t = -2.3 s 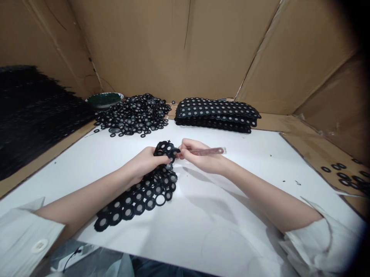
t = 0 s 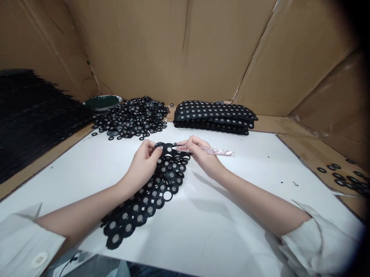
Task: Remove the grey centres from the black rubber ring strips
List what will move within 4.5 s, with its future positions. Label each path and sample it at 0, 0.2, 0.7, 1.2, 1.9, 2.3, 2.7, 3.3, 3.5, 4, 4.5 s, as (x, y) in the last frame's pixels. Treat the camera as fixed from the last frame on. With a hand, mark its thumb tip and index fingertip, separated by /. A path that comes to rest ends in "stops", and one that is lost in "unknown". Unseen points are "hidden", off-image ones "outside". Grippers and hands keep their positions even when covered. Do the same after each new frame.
black rubber ring strip with grey centres: (151, 191) (150, 191) (150, 192) (149, 192) (150, 192) (150, 191) (150, 192) (150, 192) (143, 188) (153, 149) (181, 170)
pink patterned pointed tool: (207, 151) (207, 154) (197, 159) (205, 153) (200, 162) (201, 155) (202, 157) (212, 148) (206, 150) (201, 147) (201, 147)
left hand: (163, 147)/(160, 149) (166, 148)/(164, 144) (173, 153)/(173, 157) (167, 150)/(167, 151) (174, 155)/(170, 160) (166, 147)/(164, 148) (169, 149)/(167, 154) (168, 152)/(166, 150) (159, 136)/(158, 134) (168, 86)/(168, 96) (172, 128)/(167, 138)
right hand: (186, 141)/(187, 151) (186, 142)/(186, 151) (181, 150)/(182, 156) (185, 144)/(187, 153) (180, 151)/(181, 157) (185, 144)/(186, 154) (185, 145)/(186, 155) (197, 136)/(196, 141) (200, 141)/(199, 144) (188, 129)/(185, 119) (175, 141)/(173, 145)

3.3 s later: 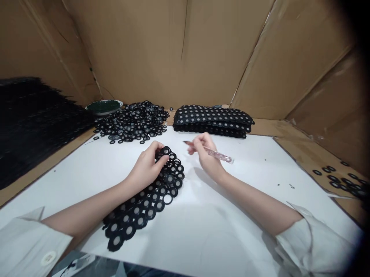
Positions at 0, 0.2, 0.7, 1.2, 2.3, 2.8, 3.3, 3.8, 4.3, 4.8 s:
black rubber ring strip with grey centres: (150, 195) (144, 191) (154, 154) (181, 174) (180, 180) (178, 181) (179, 181) stops
pink patterned pointed tool: (210, 152) (205, 154) (200, 151) stops
left hand: (168, 155)/(166, 154) (159, 140)/(159, 139) (168, 96)/(168, 104) (172, 133)/(168, 142) (162, 153)/(158, 159) (147, 137)/(147, 145) (168, 157)/(163, 167) (155, 148)/(152, 157) (167, 157)/(166, 162) (167, 160)/(162, 167)
right hand: (196, 141)/(195, 145) (199, 145)/(198, 148) (187, 135)/(184, 125) (174, 146)/(172, 150) (172, 162)/(174, 166) (174, 162)/(170, 162) (176, 160)/(172, 160) (171, 160)/(176, 163) (173, 159)/(172, 160) (173, 157)/(174, 156)

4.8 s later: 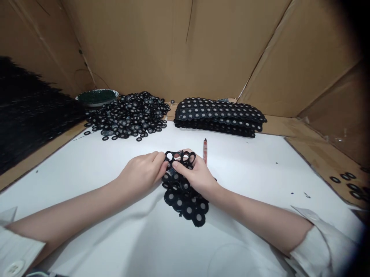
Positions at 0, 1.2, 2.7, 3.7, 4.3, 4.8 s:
small bunch of black rubber rings: hidden (168, 161) hidden hidden (151, 147) (164, 159)
left hand: (167, 164)/(161, 171) (167, 166)/(162, 170) (167, 168)/(161, 177) (174, 174)/(167, 176) (147, 149)/(146, 160) (165, 164)/(158, 169)
right hand: (174, 161)/(175, 159) (172, 163)/(178, 168) (178, 157)/(173, 163) (178, 157)/(174, 164) (171, 169)/(175, 172) (171, 173)/(170, 172)

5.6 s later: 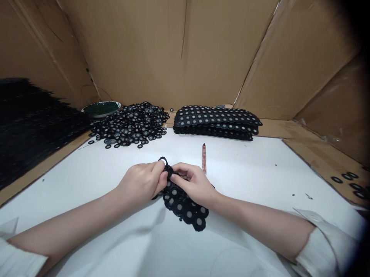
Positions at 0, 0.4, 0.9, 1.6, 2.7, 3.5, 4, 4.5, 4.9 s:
black rubber ring strip with grey centres: (181, 198) (182, 198) (182, 198) (178, 193) (185, 181) (147, 173) (174, 187) (168, 184) (158, 183)
left hand: (165, 171)/(160, 178) (166, 175)/(160, 183) (170, 177)/(172, 164) (140, 147)/(146, 148) (174, 174)/(177, 154) (161, 132)/(173, 137) (185, 172)/(186, 158) (137, 189)/(141, 161) (116, 169)/(132, 151)
right hand: (172, 175)/(165, 176) (174, 171)/(166, 174) (175, 168)/(168, 173) (179, 161)/(181, 175) (205, 149)/(196, 158) (209, 153)/(179, 158) (196, 182)/(199, 183) (200, 182)/(204, 182) (194, 199)/(195, 190)

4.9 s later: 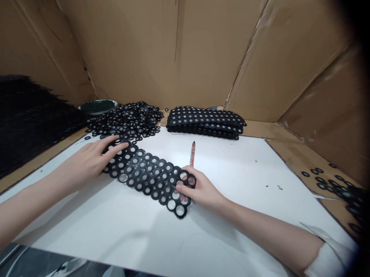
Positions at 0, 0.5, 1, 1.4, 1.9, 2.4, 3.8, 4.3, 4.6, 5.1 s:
black rubber ring strip with grey centres: (147, 173) (152, 185) (150, 181) (150, 177) (149, 176) (150, 174) (153, 171) (156, 175) (155, 170) (155, 171)
left hand: (110, 161)/(126, 146) (140, 181)/(142, 171) (170, 173)/(164, 185) (173, 184)/(166, 192) (170, 177)/(163, 187) (167, 184)/(160, 192) (173, 190)/(165, 196) (152, 158)/(149, 171) (163, 180)/(157, 187) (167, 187)/(162, 192)
right hand: (178, 186)/(179, 180) (175, 186)/(179, 186) (175, 187)/(176, 185) (175, 186)/(179, 184) (173, 192)/(180, 183) (176, 188)/(184, 179) (177, 183)/(184, 176) (177, 187)/(184, 178) stops

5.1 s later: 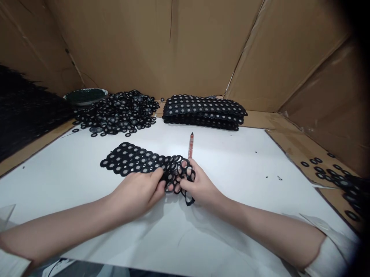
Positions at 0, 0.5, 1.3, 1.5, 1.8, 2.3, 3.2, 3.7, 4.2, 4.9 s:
black rubber ring strip with grey centres: (150, 165) (151, 166) (151, 173) (149, 174) (150, 175) (149, 178) (152, 177) (150, 180) (156, 181) (155, 180)
left hand: (164, 181)/(158, 187) (161, 172)/(155, 178) (161, 168)/(155, 175) (168, 174)/(160, 179) (162, 166)/(158, 173) (172, 171)/(163, 174) (166, 154)/(159, 173) (164, 159)/(165, 161) (173, 172)/(175, 175) (170, 177)/(173, 172)
right hand: (178, 181)/(183, 169) (173, 176)/(178, 172) (171, 176)/(173, 180) (170, 178)/(171, 182) (171, 183)/(173, 182) (172, 187)/(171, 183) (171, 177)/(169, 175) (169, 182)/(172, 181) (172, 187)/(168, 183) (173, 176)/(172, 180)

